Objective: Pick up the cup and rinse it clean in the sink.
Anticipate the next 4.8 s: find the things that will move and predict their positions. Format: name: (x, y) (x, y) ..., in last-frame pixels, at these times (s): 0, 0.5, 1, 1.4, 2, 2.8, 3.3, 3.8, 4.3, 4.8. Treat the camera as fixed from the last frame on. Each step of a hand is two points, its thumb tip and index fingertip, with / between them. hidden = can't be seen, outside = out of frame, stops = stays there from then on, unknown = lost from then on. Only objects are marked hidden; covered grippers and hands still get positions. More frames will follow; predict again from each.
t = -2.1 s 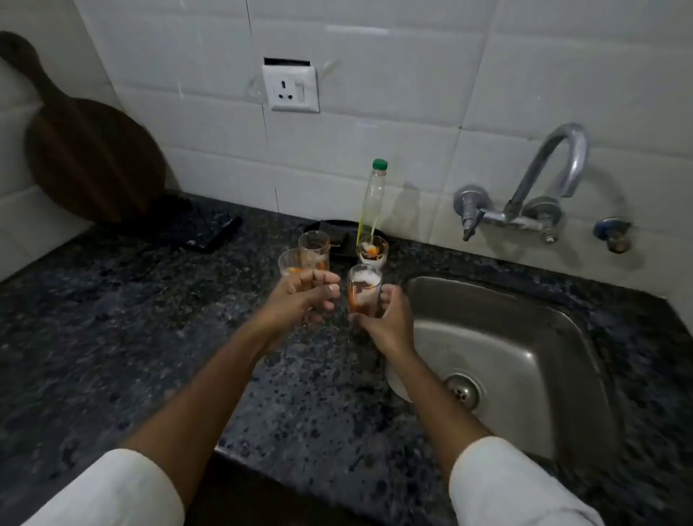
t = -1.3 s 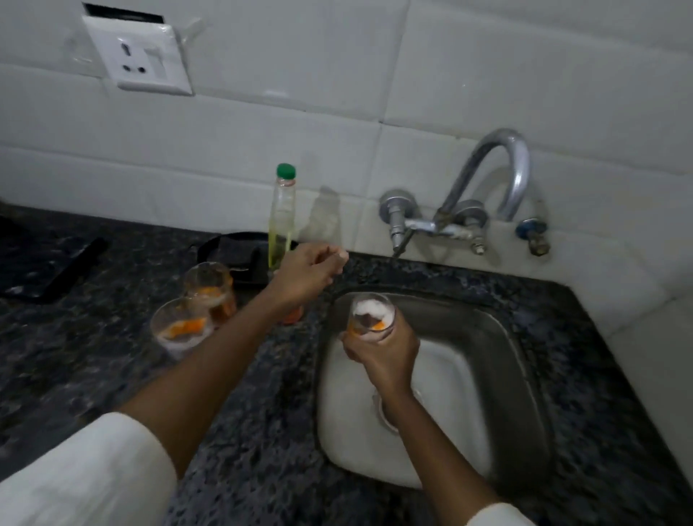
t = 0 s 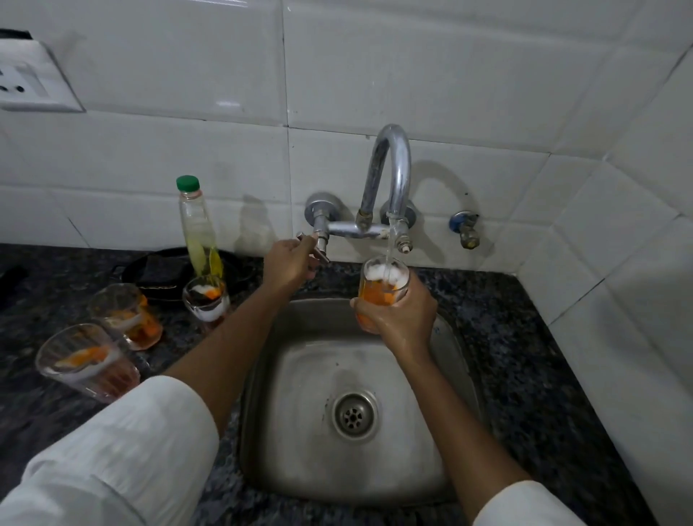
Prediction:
small clear glass: (381, 291) (370, 297) (362, 307) (365, 318) (370, 324) (367, 300) (368, 309) (367, 316) (353, 311) (374, 314)
left hand: (313, 234)/(316, 253) (346, 286)/(370, 299) (350, 285)/(373, 298) (358, 299)/(368, 320) (357, 301)/(378, 319) (353, 293)/(374, 301) (356, 289)/(375, 309) (372, 308)/(349, 292) (360, 296)/(351, 299) (360, 299)/(373, 312)
right hand: (352, 302)/(380, 274) (380, 297)/(409, 269) (347, 328)/(339, 327) (362, 338)/(357, 329) (356, 343)/(354, 334) (354, 298)/(350, 310) (356, 329)/(361, 334) (374, 326)/(367, 314) (369, 312)/(361, 307) (359, 320)/(359, 326)

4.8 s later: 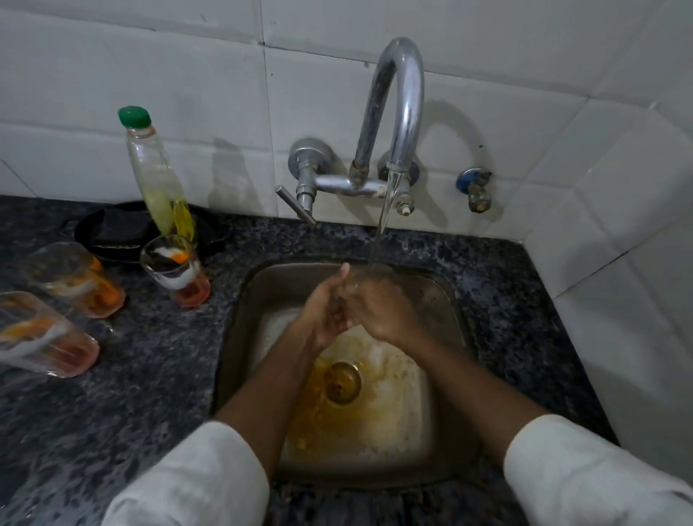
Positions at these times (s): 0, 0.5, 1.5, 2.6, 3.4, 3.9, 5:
small clear glass: (366, 284) (355, 277) (352, 285) (357, 289) (350, 304) (361, 287) (365, 284)
left hand: (351, 267)/(366, 282) (342, 262)/(361, 270) (347, 258)/(366, 281) (356, 267)/(350, 271) (358, 323)/(373, 313) (370, 329)/(386, 301) (374, 321)/(385, 288)
right hand: (349, 291)/(349, 298) (337, 292)/(336, 295) (347, 306)/(346, 300) (353, 300)/(342, 294) (354, 269)/(361, 289) (363, 265)/(367, 285) (357, 256)/(366, 281)

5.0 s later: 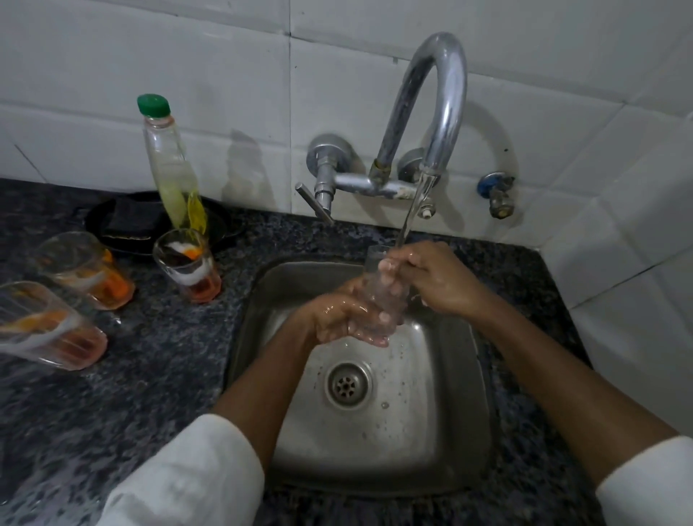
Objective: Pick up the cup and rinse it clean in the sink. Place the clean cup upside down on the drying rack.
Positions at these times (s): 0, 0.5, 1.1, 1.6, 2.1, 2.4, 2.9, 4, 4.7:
small clear glass: (383, 289) (384, 290) (343, 285) (275, 290) (286, 316) (321, 371) outside outside outside
left hand: (391, 327)/(403, 293) (394, 336)/(395, 311) (360, 312)/(342, 267) (306, 303)/(286, 256) (317, 328)/(308, 266) (277, 328)/(290, 293) outside outside outside
right hand: (377, 260)/(385, 285) (384, 263)/(391, 290) (367, 279)/(364, 279) (313, 181)/(327, 216) (281, 341)/(305, 289) (302, 366)/(333, 309) outside/(20, 233) outside outside

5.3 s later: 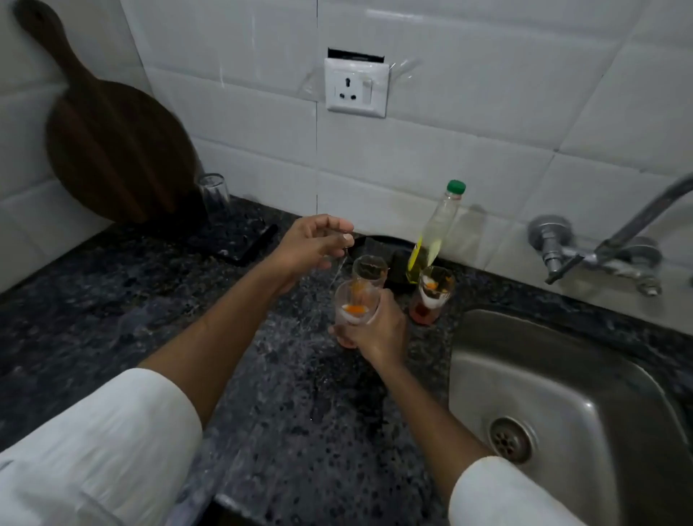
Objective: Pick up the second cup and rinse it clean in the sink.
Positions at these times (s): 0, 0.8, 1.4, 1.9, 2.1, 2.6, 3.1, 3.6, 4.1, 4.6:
tall ribbed clear glass: (354, 313) (630, 357) (634, 322) (629, 328) (629, 329) (606, 326) (589, 342) (595, 347) (587, 350) (585, 356)
left hand: (349, 239)/(351, 231) (586, 280)/(558, 297) (577, 254)/(545, 281) (566, 253)/(543, 282) (564, 253)/(547, 285) (589, 321)/(619, 335) (577, 323)/(597, 336) (584, 334)/(598, 354) (581, 329)/(596, 351) (582, 347)/(596, 360)
right hand: (328, 322)/(362, 297) (613, 357)/(652, 347) (625, 324)/(659, 304) (620, 328)/(657, 317) (621, 329)/(659, 318) (617, 329)/(648, 321) (595, 347)/(585, 344) (594, 348)/(585, 349) (593, 369)/(578, 362) (601, 350)/(590, 362)

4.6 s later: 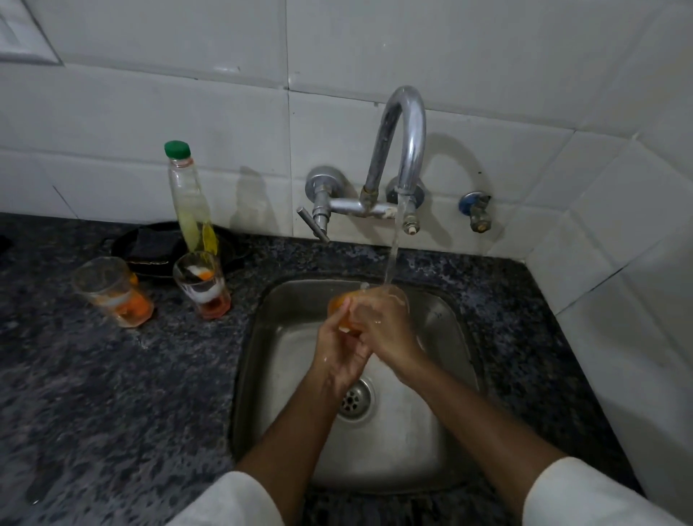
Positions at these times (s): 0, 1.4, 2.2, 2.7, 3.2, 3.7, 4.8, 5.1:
tall ribbed clear glass: (366, 309) (363, 311) (369, 317) (367, 293) (368, 281) (369, 297) (364, 288) (367, 291)
left hand: (356, 302)/(377, 309) (383, 309)/(354, 281) (357, 287)/(377, 308) (357, 279)/(377, 296) (350, 274)/(374, 283) (358, 266)/(376, 288) (351, 277)/(376, 290) (353, 275)/(374, 290)
right hand: (359, 304)/(354, 319) (389, 320)/(373, 319) (360, 333)/(353, 328) (349, 306)/(345, 303) (355, 283)/(355, 294) (359, 314)/(354, 306) (350, 300)/(348, 305) (348, 308)/(343, 297)

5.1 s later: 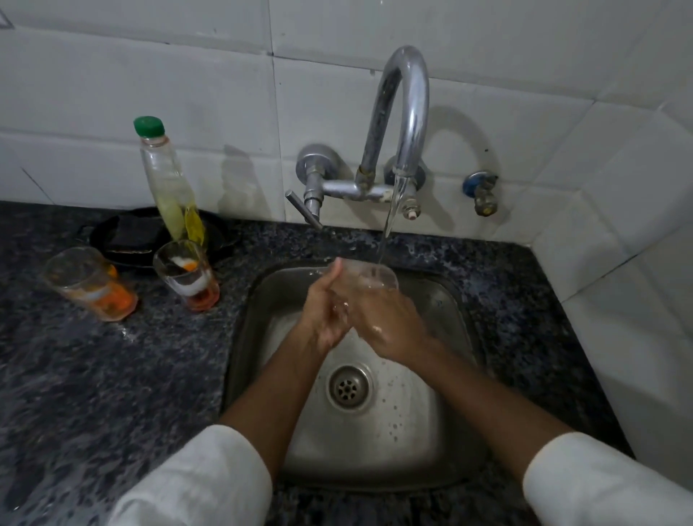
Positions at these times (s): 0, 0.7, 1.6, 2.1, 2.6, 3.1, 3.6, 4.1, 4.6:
tall ribbed clear glass: (364, 281) (374, 271) (370, 301) (370, 294) (380, 278) (366, 287) (365, 293) (256, 293) (298, 314)
left hand: (349, 263)/(371, 279) (403, 282)/(376, 241) (389, 329)/(380, 282) (390, 322)/(381, 292) (403, 318)/(381, 280) (382, 324)/(384, 294) (380, 314)/(362, 273) (277, 305)/(249, 265) (311, 311)/(298, 267)
right hand: (343, 299)/(338, 287) (391, 276)/(364, 280) (383, 243)/(387, 267) (368, 268)/(381, 291) (385, 249)/(378, 269) (362, 251)/(376, 277) (368, 301)/(357, 309) (297, 192)/(314, 218) (271, 336)/(291, 271)

